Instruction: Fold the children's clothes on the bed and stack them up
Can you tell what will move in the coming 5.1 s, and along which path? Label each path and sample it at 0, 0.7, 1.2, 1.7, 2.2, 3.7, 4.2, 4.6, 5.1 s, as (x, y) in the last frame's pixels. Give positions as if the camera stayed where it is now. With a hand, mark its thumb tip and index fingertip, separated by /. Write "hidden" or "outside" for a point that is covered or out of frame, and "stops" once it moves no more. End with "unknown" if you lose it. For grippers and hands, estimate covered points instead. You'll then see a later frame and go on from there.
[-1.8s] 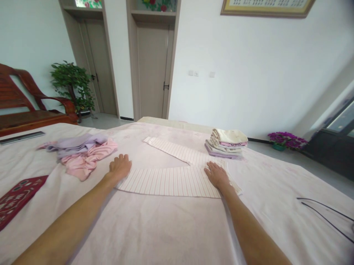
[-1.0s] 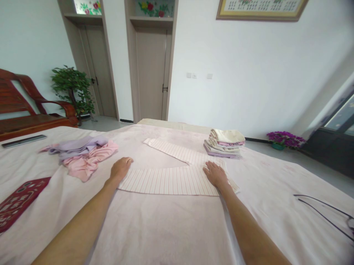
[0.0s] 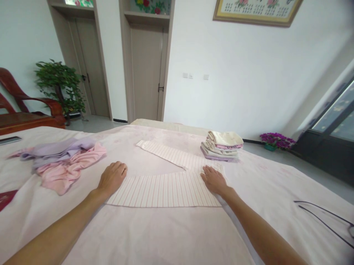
cream and pink striped children's pants: (178, 180) (175, 181) (174, 180) (165, 184) (171, 184) (170, 191) (173, 187) (183, 170) (184, 169)
left hand: (125, 169)/(125, 172) (125, 169)/(128, 167) (125, 169)/(128, 167) (124, 170)/(130, 159) (126, 161)/(129, 160) unknown
right hand: (203, 174)/(203, 169) (179, 150)/(178, 149) (175, 150)/(174, 152) (188, 185)/(180, 182) (231, 182)/(225, 172) (227, 183)/(229, 184) (230, 174)/(229, 177) (232, 169)/(232, 171) (235, 179)/(231, 176)

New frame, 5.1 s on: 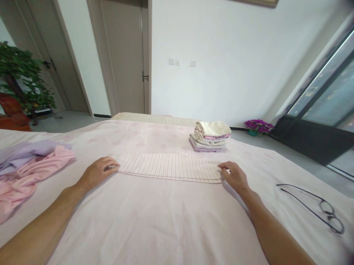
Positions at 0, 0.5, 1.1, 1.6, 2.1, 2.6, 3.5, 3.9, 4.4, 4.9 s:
left hand: (118, 168)/(119, 168) (116, 172)/(118, 168) (116, 170)/(118, 168) (114, 167)/(115, 168) (109, 165)/(112, 167) (147, 175)/(149, 175) (145, 176)/(145, 177) (145, 173)/(145, 174) (146, 174)/(145, 176) (140, 170)/(140, 172)
right hand: (224, 170)/(220, 168) (230, 178)/(224, 173) (226, 178)/(221, 177) (229, 178)/(226, 179) (223, 179)/(218, 179) (213, 180)/(210, 183) (217, 184)/(215, 185) (211, 181)/(211, 184) (212, 180)/(207, 181) (217, 183)/(210, 184)

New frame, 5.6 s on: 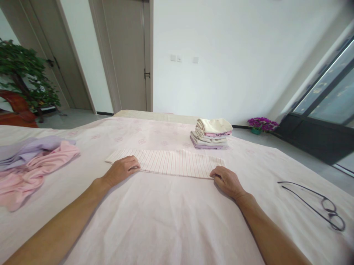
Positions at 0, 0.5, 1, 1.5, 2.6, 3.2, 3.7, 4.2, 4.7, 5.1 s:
left hand: (139, 169)/(138, 169) (140, 169)/(140, 168) (141, 169)/(139, 171) (146, 159)/(144, 163) (134, 160)/(134, 151) (158, 150)/(160, 148) (181, 153)/(181, 150) (183, 156)/(183, 156) (181, 151)/(181, 151) (188, 160)/(190, 154)
right hand: (218, 177)/(212, 177) (217, 177)/(212, 178) (218, 178)/(212, 177) (217, 171)/(211, 171) (207, 163)/(209, 155) stops

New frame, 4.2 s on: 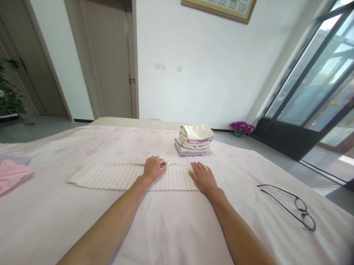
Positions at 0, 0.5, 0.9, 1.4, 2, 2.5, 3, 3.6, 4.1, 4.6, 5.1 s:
left hand: (165, 166)/(165, 166) (163, 160)/(164, 160) (170, 170)/(172, 163) (135, 171)/(135, 160) (109, 169)/(108, 160) (92, 172)/(93, 163) (65, 171)/(67, 174) (72, 172)/(69, 176) (76, 173)/(72, 177) (75, 171)/(73, 174) (81, 171)/(77, 167)

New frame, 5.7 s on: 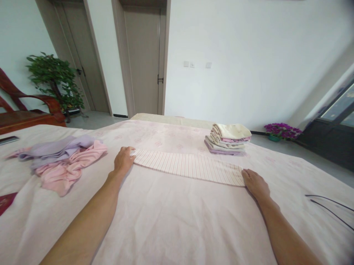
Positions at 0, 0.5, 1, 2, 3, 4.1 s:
cream and pink striped children's pants: (184, 166) (186, 166) (184, 166) (199, 167) (202, 163) (206, 169)
left hand: (134, 155)/(135, 150) (140, 158)/(143, 153) (139, 156)/(128, 156) (168, 162)/(167, 150) (175, 170)/(179, 159) (185, 174)/(192, 171)
right hand: (244, 172)/(242, 172) (246, 171)/(244, 169) (236, 174)/(235, 167) (174, 155)/(170, 159) (218, 151)/(214, 145) (238, 169)/(236, 162)

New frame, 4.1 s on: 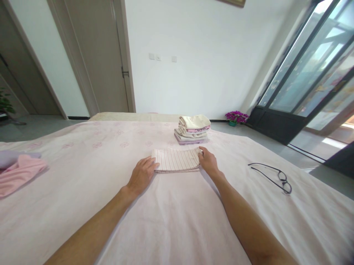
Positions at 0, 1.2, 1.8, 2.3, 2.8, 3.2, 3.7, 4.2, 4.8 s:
cream and pink striped children's pants: (176, 160) (177, 160) (177, 160) (177, 161) (178, 161) (178, 161) (178, 161) (151, 169) (147, 169)
left hand: (152, 170)/(159, 166) (150, 171)/(155, 169) (151, 170)/(156, 168) (150, 171)/(156, 169) (157, 174)/(159, 173) (153, 156)/(151, 160) (155, 153)/(152, 154) (123, 162)/(119, 161) (142, 169)/(142, 159)
right hand: (201, 155)/(200, 148) (202, 157)/(201, 151) (202, 155)/(201, 148) (202, 157)/(202, 150) (202, 160)/(208, 153) (201, 153)/(206, 156) (202, 155)/(206, 152) (178, 161)/(181, 153) (156, 167)/(159, 157)

